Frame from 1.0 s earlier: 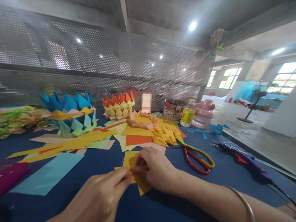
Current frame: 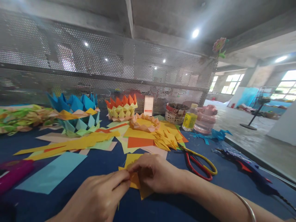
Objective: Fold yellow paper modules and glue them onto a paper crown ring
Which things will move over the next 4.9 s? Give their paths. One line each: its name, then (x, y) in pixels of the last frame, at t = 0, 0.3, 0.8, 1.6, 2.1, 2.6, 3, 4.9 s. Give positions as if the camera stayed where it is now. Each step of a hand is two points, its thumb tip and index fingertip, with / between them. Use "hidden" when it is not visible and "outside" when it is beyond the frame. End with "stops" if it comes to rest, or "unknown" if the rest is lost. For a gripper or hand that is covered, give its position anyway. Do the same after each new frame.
folded yellow paper module: (131, 175) (132, 179) (134, 183) (133, 183) (132, 183) (132, 183) (132, 183) (136, 179)
left hand: (115, 189)/(130, 190) (114, 190)/(130, 192) (120, 196)/(137, 197) (123, 203)/(136, 208) (120, 205)/(138, 204) (121, 206)/(138, 206) (122, 208)/(139, 206) unknown
right hand: (144, 174)/(129, 177) (137, 176)/(140, 182) (140, 184)/(136, 188) (137, 181)/(139, 182) (135, 183)/(139, 184) (136, 184)/(139, 187) (134, 183)/(140, 182) (142, 163)/(138, 165)

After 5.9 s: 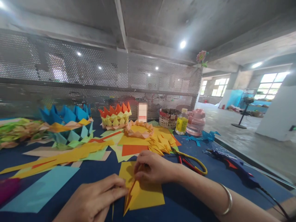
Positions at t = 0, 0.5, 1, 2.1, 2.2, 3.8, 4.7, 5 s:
folded yellow paper module: (131, 194) (152, 145) (156, 147) hidden hidden hidden hidden hidden
yellow paper sheet: (147, 191) (147, 191) (147, 191) (128, 189) (125, 185) (124, 174) (122, 175) (122, 181)
left hand: (110, 195)/(131, 195) (113, 187)/(128, 187) (115, 187)/(128, 188) (130, 181)/(135, 176) (128, 179)/(131, 177) (124, 174)/(130, 175) (125, 174)/(126, 178) (126, 185)/(127, 182)
right hand: (135, 177)/(136, 173) (154, 139)/(153, 140) (157, 141)/(154, 141) (127, 178)/(133, 176) (133, 163)/(131, 158) (130, 167)/(139, 167) (130, 165)/(135, 174) (129, 170)/(133, 177)

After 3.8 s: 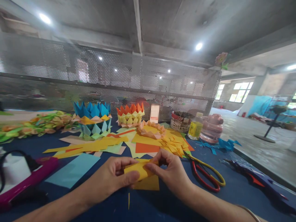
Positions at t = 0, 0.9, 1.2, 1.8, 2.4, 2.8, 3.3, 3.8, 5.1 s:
yellow paper sheet: (140, 170) (138, 171) (137, 176) (138, 173) (136, 169) (140, 162) (141, 159) (138, 157) (143, 175)
left hand: (143, 169)/(145, 172) (143, 170)/(141, 174) (143, 180)/(142, 178) (140, 183)/(132, 188) (140, 177)/(135, 182) (139, 170)/(134, 175) (138, 169)/(132, 173) (133, 167)/(125, 174) (135, 187)/(140, 194)
right hand: (146, 164)/(154, 166) (146, 162)/(149, 172) (145, 166)/(148, 174) (136, 183)/(138, 180) (140, 174)/(149, 177) (146, 165)/(152, 168) (149, 161)/(157, 165) (155, 150)/(157, 149) (154, 167)/(149, 175)

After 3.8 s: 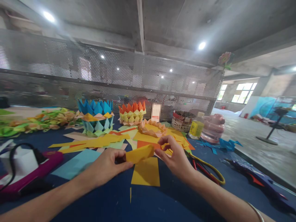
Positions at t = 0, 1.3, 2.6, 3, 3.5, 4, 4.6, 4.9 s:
yellow paper sheet: (140, 154) (144, 171) (143, 170) (144, 172) (144, 177) (142, 179) stops
left hand: (135, 163)/(127, 169) (137, 182)/(142, 189) (132, 173)/(138, 182) (132, 174)/(140, 181) (138, 176)/(137, 185) (142, 175)/(141, 181) (142, 175)/(140, 182) (142, 174)/(139, 180)
right hand: (156, 148)/(158, 146) (155, 164)/(150, 172) (152, 177)/(150, 182) (151, 180)/(151, 181) (150, 190)/(153, 186) (143, 180)/(146, 181) (143, 181)/(149, 179) (143, 180)/(149, 179)

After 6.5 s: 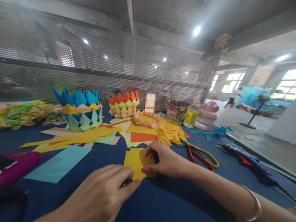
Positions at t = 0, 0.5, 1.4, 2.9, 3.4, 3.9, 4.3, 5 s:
left hand: (120, 191)/(141, 185) (137, 210)/(142, 187) (135, 181)/(143, 168) (124, 171)/(131, 173) (127, 167)/(134, 175) (127, 169)/(134, 179) (130, 172)/(136, 183) (136, 167)/(135, 176)
right hand: (142, 172)/(146, 157) (142, 173)/(145, 158) (145, 158)/(144, 145) (145, 168)/(139, 173) (156, 159)/(144, 153) (147, 177)/(144, 173) (146, 183)/(146, 176) (140, 170)/(142, 171)

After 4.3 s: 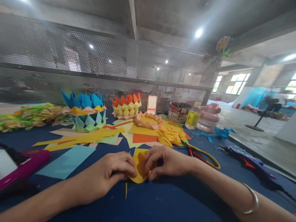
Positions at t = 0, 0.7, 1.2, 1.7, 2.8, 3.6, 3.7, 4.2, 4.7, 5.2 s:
left hand: (131, 171)/(137, 182) (137, 166)/(136, 175) (137, 165)/(135, 175) (136, 164)/(135, 173) (129, 177)/(137, 183) (134, 164)/(133, 170) (134, 164)/(132, 170) (135, 163)/(134, 171) (134, 163)/(138, 171) (122, 177)/(140, 179)
right hand: (146, 182)/(147, 176) (141, 170)/(143, 171) (140, 172)/(142, 172) (138, 172)/(141, 171) (138, 174)/(143, 169) (139, 173)/(146, 169) (139, 173)/(146, 169) (139, 173)/(146, 169) (140, 174)/(146, 169) (138, 176)/(145, 169)

